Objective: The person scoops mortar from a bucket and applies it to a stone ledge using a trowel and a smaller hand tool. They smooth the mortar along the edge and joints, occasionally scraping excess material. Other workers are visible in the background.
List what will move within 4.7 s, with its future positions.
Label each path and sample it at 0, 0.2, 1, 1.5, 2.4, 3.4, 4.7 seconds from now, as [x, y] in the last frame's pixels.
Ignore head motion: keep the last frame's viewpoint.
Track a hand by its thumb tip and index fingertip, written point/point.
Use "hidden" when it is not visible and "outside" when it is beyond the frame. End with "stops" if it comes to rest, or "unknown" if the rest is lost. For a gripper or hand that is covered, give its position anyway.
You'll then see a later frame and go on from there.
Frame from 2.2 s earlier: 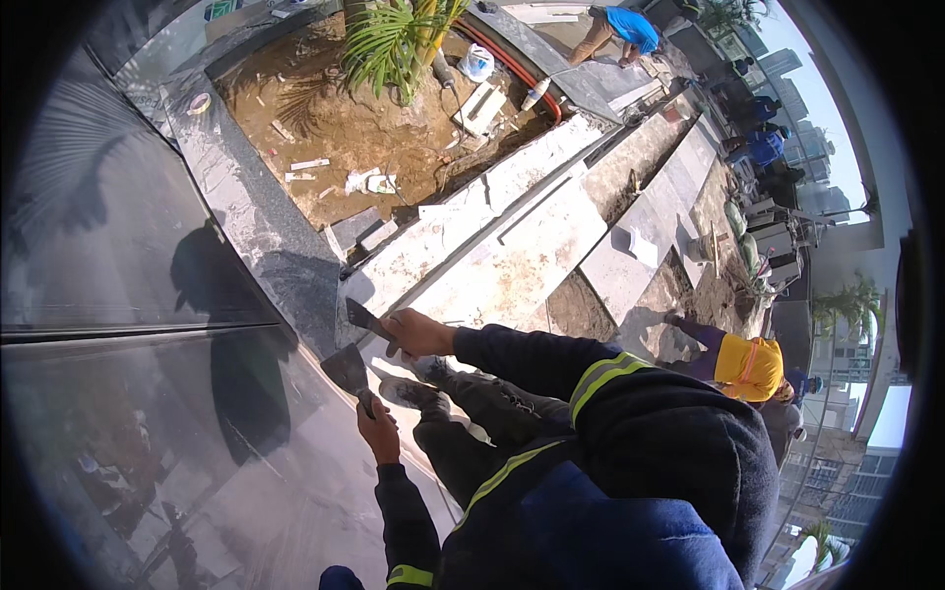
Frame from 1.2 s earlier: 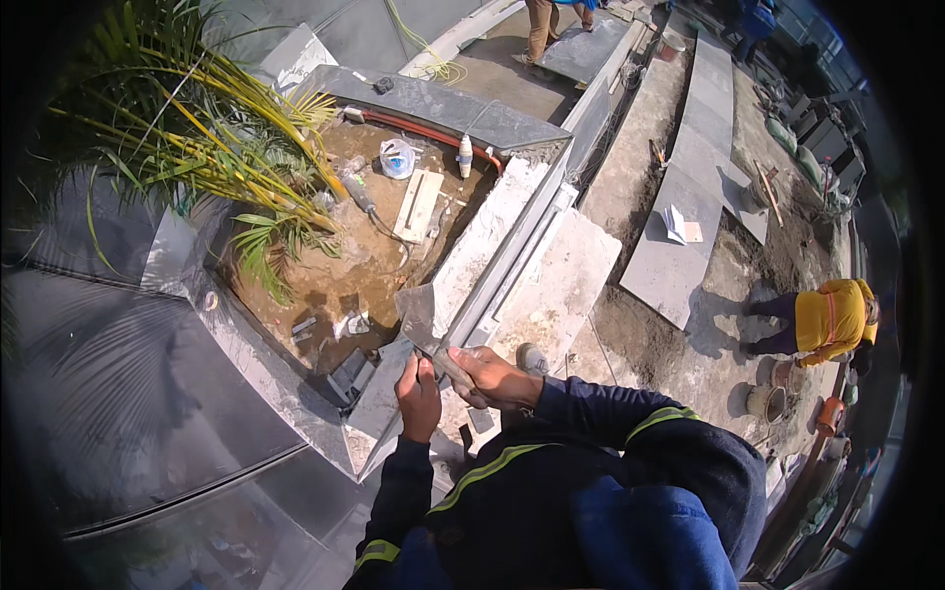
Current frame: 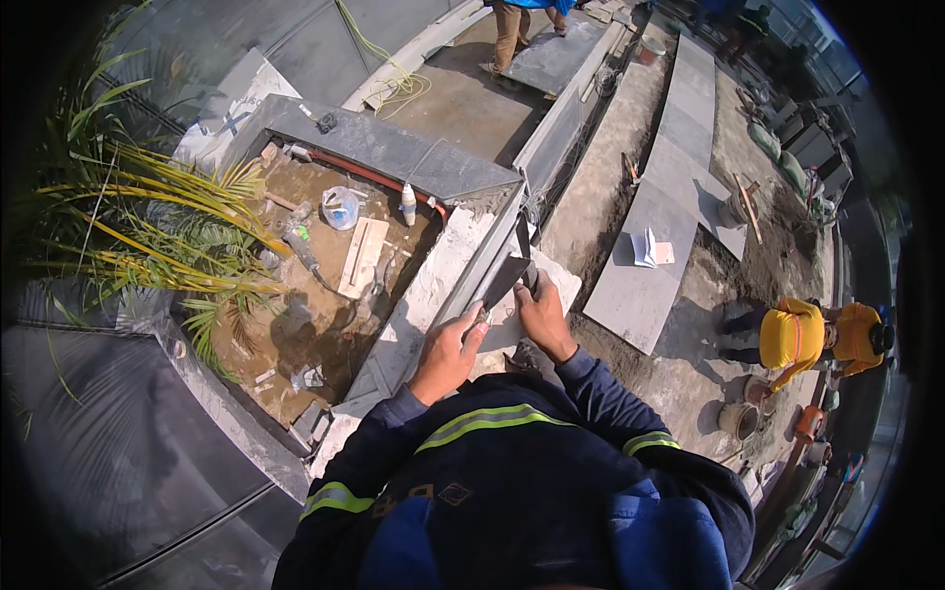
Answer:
wide dark-handled putty knife: [495, 292] [509, 238] [469, 234] [519, 245] [490, 173] [515, 152] [535, 179]
wooden-handled putty knife: [527, 260] [530, 234] [493, 229] [538, 224] [518, 179] [592, 170] [572, 187]
left hand: [478, 320]/[471, 299] [508, 266]/[496, 251] [489, 260]/[473, 257] [523, 267]/[506, 253] [502, 196]/[485, 191] [529, 181]/[513, 170] [552, 198]/[539, 188]
right hand: [515, 292]/[518, 283] [533, 258]/[540, 251] [506, 247]/[511, 236] [532, 248]/[542, 240] [524, 195]/[530, 191] [588, 189]/[590, 190] [573, 201]/[578, 172]

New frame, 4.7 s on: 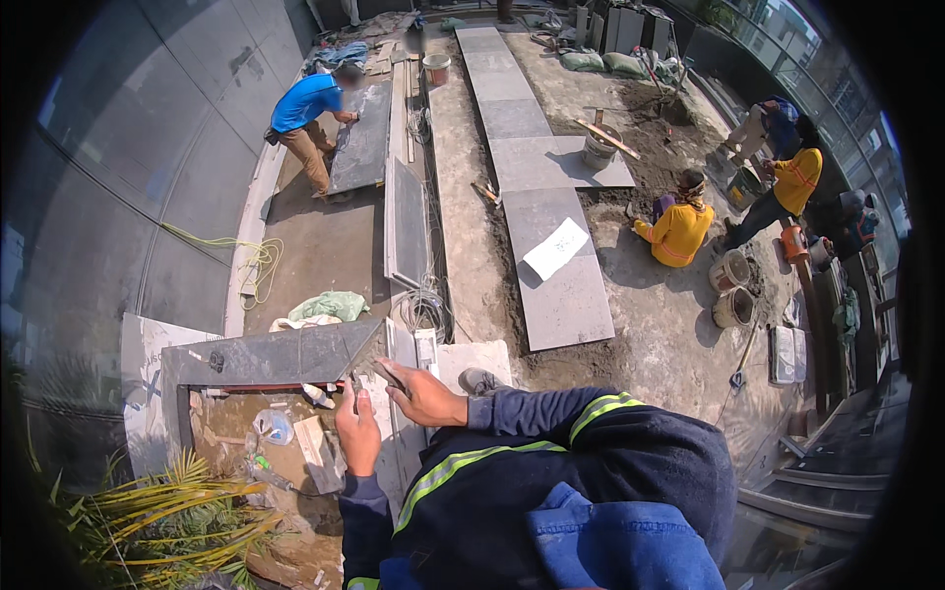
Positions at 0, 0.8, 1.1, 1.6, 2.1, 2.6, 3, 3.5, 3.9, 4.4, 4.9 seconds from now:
wide dark-handled putty knife: [354, 383] [390, 370] [374, 381] [340, 405] [350, 403] [341, 409] [359, 400] [364, 396] [349, 397] [328, 408] [308, 421]
wooden-handled putty knife: [384, 372] [379, 330] [369, 352] [352, 376] [353, 365] [355, 393] [353, 375] [355, 366] [357, 379] [343, 360] [350, 400]
left hand: [375, 393]/[366, 381] [386, 400]/[379, 390] [377, 411]/[361, 400] [362, 427]/[348, 418] [361, 428]/[345, 417] [357, 425]/[349, 417] [361, 427]/[349, 417] [369, 424]/[362, 416] [359, 421]/[348, 413] [340, 430]/[332, 422] [327, 438]/[344, 443]
right hand: [393, 384]/[381, 352] [396, 360]/[387, 335] [383, 378]/[369, 353] [364, 389]/[362, 385] [369, 394]/[356, 375] [375, 407]/[357, 385] [372, 402]/[357, 379] [370, 394]/[354, 370] [373, 400]/[355, 375] [357, 379]/[346, 356] [363, 414]/[356, 403]

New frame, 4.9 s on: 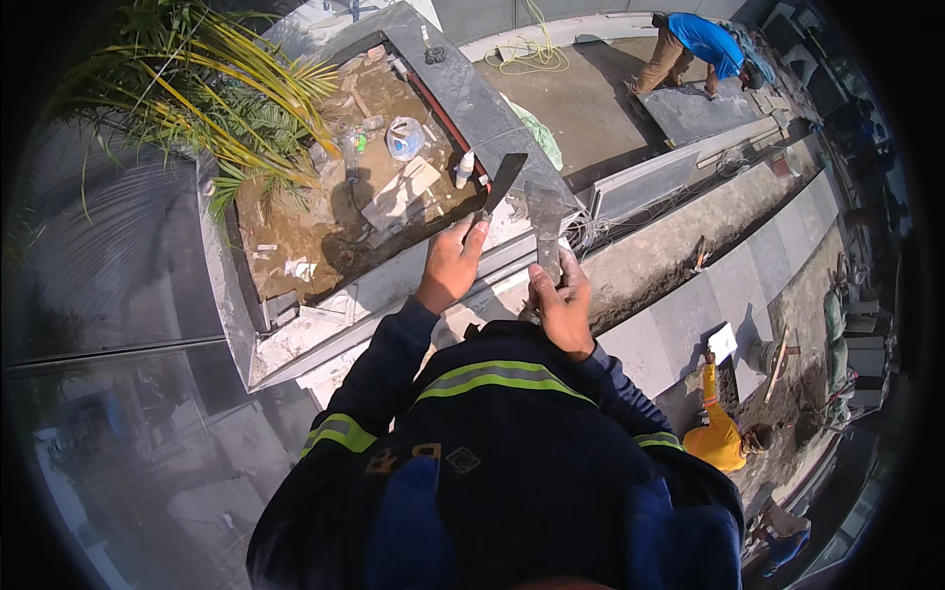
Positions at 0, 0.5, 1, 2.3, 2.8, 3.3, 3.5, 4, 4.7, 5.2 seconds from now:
wide dark-handled putty knife: [493, 198] [519, 248] [460, 224] [305, 354] [323, 308] [434, 251] [449, 245] [494, 234] [498, 242] [472, 233]
wooden-handled putty knife: [546, 239] [564, 219] [500, 261] [314, 337] [359, 283] [460, 261] [510, 227] [521, 271] [531, 234] [508, 243]
left hand: [488, 228]/[483, 245] [497, 267]/[495, 283] [461, 255]/[467, 256] [319, 380]/[331, 367] [336, 332]/[349, 312] [416, 281]/[429, 272] [431, 274]/[440, 288] [485, 262]/[493, 267] [484, 267]/[492, 272] [468, 255]/[477, 265]
right hand: [540, 260]/[543, 246] [584, 222]/[554, 246] [535, 256]/[506, 283] [286, 315]/[296, 348] [367, 266]/[366, 301] [472, 249]/[451, 290] [519, 231]/[486, 262] [550, 258]/[514, 292] [551, 232]/[510, 264] [534, 238]/[498, 271]

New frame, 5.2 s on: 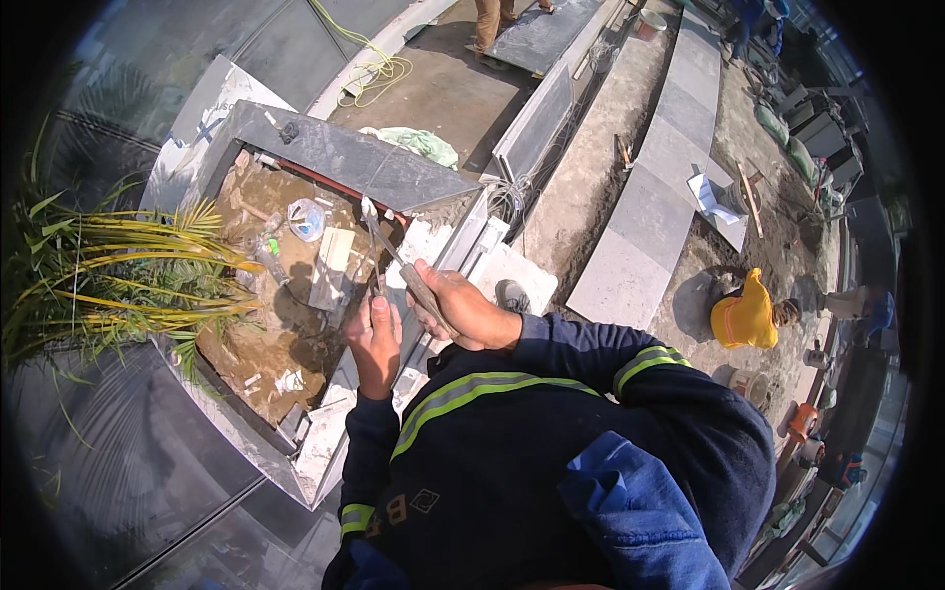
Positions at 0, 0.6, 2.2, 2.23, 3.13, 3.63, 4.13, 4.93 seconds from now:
wide dark-handled putty knife: [376, 280] [392, 274] [377, 278] [380, 276] [396, 256] [383, 246] [425, 251] [418, 257]
wooden-handled putty knife: [408, 270] [413, 250] [407, 278] [410, 269] [445, 254] [452, 217] [452, 240] [449, 262]
left hand: [382, 301]/[400, 303] [392, 303]/[402, 296] [391, 306]/[407, 310] [389, 300]/[408, 311] [398, 269]/[412, 287] [386, 278]/[401, 298] [413, 276]/[422, 304] [417, 278]/[430, 293]
right hand: [426, 252]/[415, 298] [429, 236]/[412, 284] [430, 252]/[420, 303] [430, 245]/[421, 296] [450, 262]/[456, 278] [466, 214]/[447, 254] [465, 234]/[447, 273] [475, 251]/[454, 292]

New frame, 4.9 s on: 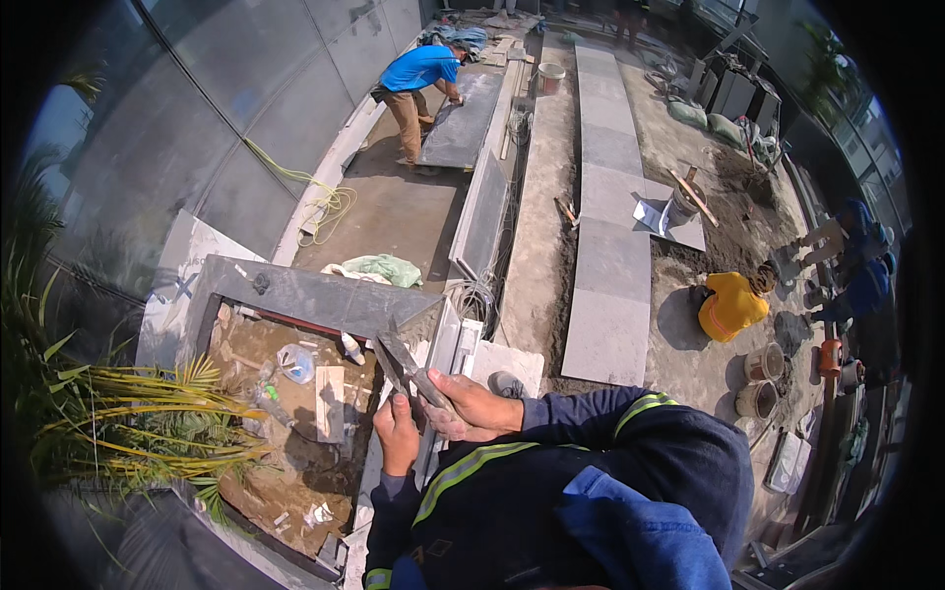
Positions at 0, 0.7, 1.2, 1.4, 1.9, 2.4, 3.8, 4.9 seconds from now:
wide dark-handled putty knife: [396, 378] [439, 545] [388, 481] [361, 463] [348, 460] [352, 439] [357, 451] [354, 433]
wooden-handled putty knife: [418, 376] [463, 326] [383, 375] [393, 394] [352, 453] [350, 469] [367, 406] [351, 402]
left hand: [398, 395]/[415, 404] [454, 547]/[451, 563] [409, 486]/[406, 497] [383, 474]/[379, 481] [369, 466]/[365, 469] [375, 460]/[370, 460] [381, 457]/[377, 459] [374, 444]/[367, 445]
right hand: [436, 362]/[429, 399] [460, 329]/[463, 342] [392, 387]/[402, 390] [403, 407]/[403, 399] [366, 461]/[347, 445] [370, 475]/[359, 460] [384, 427]/[380, 413] [362, 420]/[358, 405]

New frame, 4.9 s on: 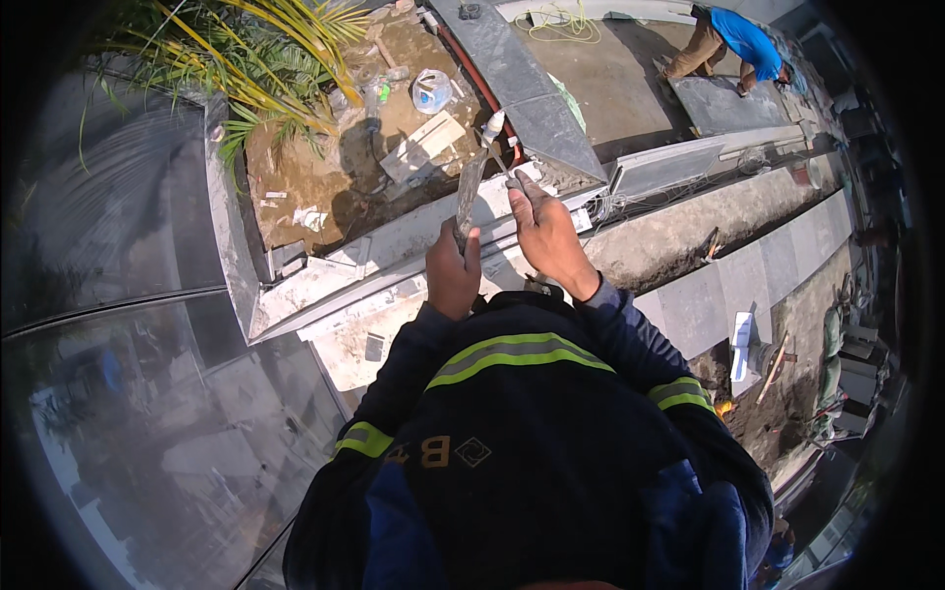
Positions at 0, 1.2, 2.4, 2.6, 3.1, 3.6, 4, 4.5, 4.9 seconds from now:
wide dark-handled putty knife: [467, 201] [425, 200] [511, 213] [488, 197] [509, 200] [528, 121] [509, 110] [497, 247] [423, 290]
wooden-handled putty knife: [509, 177] [457, 214] [554, 198] [482, 256] [521, 247] [533, 146] [511, 133] hidden hidden
left hand: [475, 229]/[463, 221] [466, 214]/[459, 205] [509, 253]/[504, 238] [499, 232]/[493, 217] [515, 213]/[522, 223] [524, 127]/[521, 130] [528, 134]/[526, 138] [506, 265]/[496, 262] [436, 308]/[420, 305]
right hand: [505, 203]/[507, 184] [484, 241]/[485, 208] [560, 209]/[531, 232] [531, 240]/[513, 270] [550, 245]/[552, 223] [605, 386]/[611, 390] [589, 349]/[594, 348] [654, 45]/[660, 42] [634, 46]/[640, 45]

